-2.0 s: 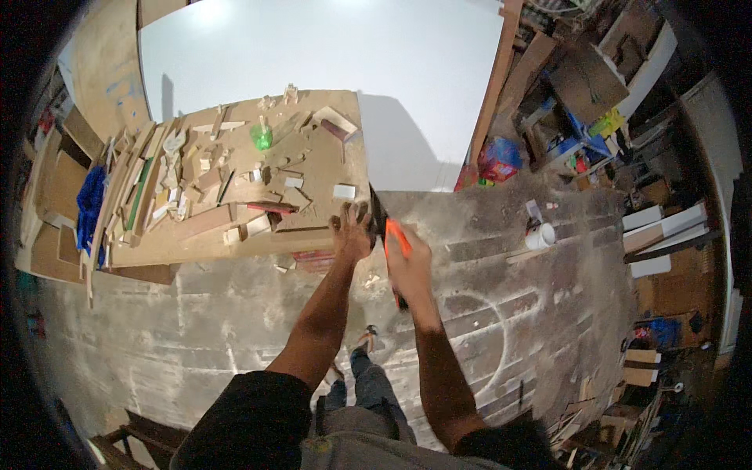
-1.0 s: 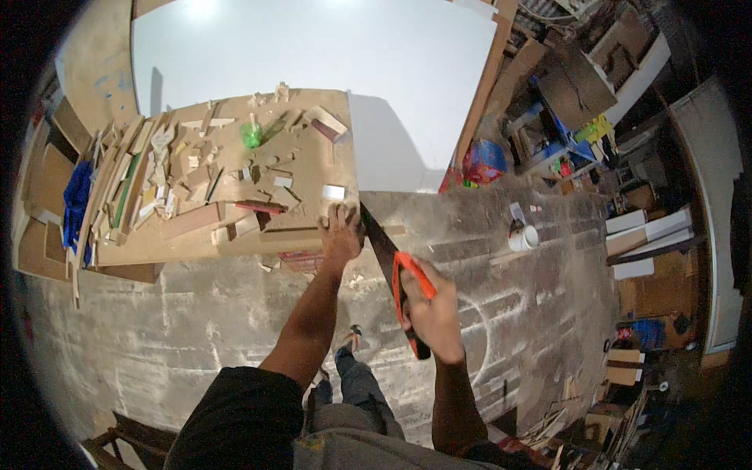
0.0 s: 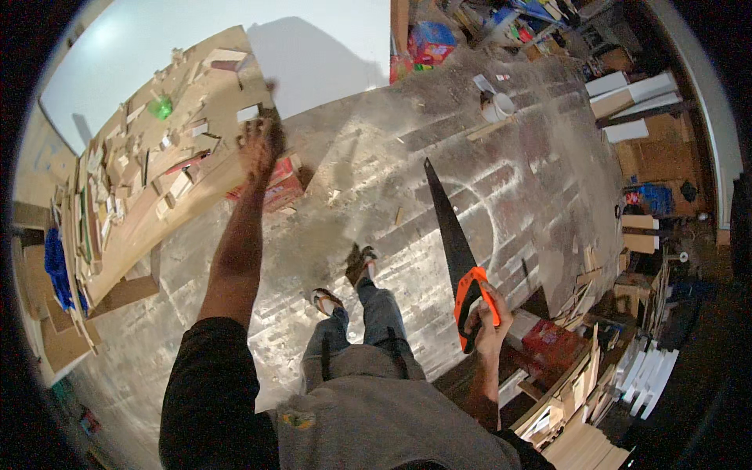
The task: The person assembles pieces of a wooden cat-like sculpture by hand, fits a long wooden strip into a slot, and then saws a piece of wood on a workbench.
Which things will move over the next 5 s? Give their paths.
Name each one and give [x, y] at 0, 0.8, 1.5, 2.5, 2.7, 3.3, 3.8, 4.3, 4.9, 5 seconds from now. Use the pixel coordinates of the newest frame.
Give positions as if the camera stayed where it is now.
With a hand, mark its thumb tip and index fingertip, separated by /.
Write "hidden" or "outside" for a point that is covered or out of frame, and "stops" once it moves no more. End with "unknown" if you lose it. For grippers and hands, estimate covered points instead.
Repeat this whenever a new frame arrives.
hand saw with orange handle: [461, 258] [425, 164] [416, 158] [78, 267] [62, 252] stops
small cut wood piece: hidden [405, 217] [377, 158] [170, 377] [159, 373] [74, 334] [75, 283] [105, 215] [153, 109] [175, 99]
wood block with reddish sandpaper: [226, 61] [226, 61] [226, 61] [226, 61] [226, 61] [226, 61] [226, 61] [226, 61] [213, 58] [191, 74]
left hand: [267, 138]/[265, 122] [404, 230]/[399, 222] [381, 160]/[373, 156] [160, 379]/[158, 369] [158, 379]/[154, 368] [77, 342]/[74, 328] [68, 290]/[78, 284] [106, 214]/[117, 211] [153, 111]/[157, 103] [170, 108]/[172, 97]
right hand: [484, 300]/[481, 283] [423, 203]/[420, 193] [417, 203]/[416, 194] [119, 323]/[102, 318] [86, 305]/[76, 299] [70, 294]/[61, 288] [80, 280]/[85, 277] [206, 126]/[214, 108] [206, 62]/[212, 58] [190, 77]/[195, 76]

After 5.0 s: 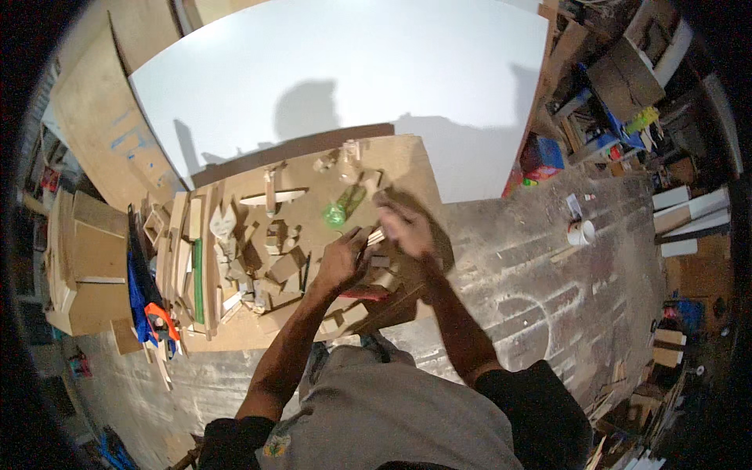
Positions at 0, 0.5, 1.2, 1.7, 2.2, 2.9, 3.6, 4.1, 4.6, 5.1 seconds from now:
small cut wood piece: [376, 237] [414, 260] [291, 286] [282, 273] [259, 296] hidden hidden hidden hidden hidden
wood block with reddish sandpaper: [390, 208] [411, 222] stops
thin wooden glue stick: hidden hidden hidden [340, 206] [339, 211] [341, 211] [339, 223] [353, 212] [358, 205] [364, 206]
left hand: [372, 249]/[369, 230] [403, 272]/[408, 252] [281, 285]/[277, 269] [281, 270]/[285, 264] [252, 295]/[257, 285] [282, 268]/[270, 257] [338, 228]/[337, 205] [318, 229]/[308, 208] [231, 252]/[229, 256] [223, 256]/[225, 251]
right hand: [392, 214]/[388, 206] [405, 234]/[413, 216] [344, 203]/[338, 186] [344, 204]/[339, 196] [345, 208]/[344, 202] [346, 211]/[345, 206] [341, 221]/[343, 217] [371, 204]/[372, 201] [385, 202]/[384, 205] [387, 205]/[387, 203]

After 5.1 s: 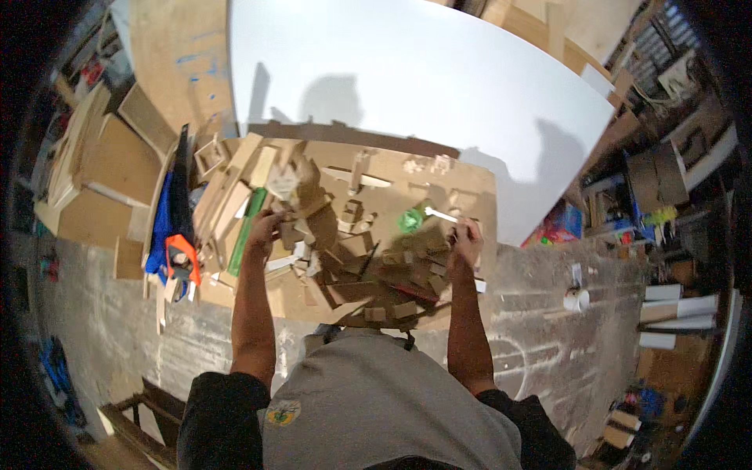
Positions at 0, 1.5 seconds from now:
thin wooden glue stick: [442, 216] [379, 234]
wooden cat sculpture: [283, 188] [338, 225]
left hand: [281, 215]/[282, 212] [322, 234]/[343, 227]
right hand: [458, 222]/[458, 220] [415, 239]/[416, 228]

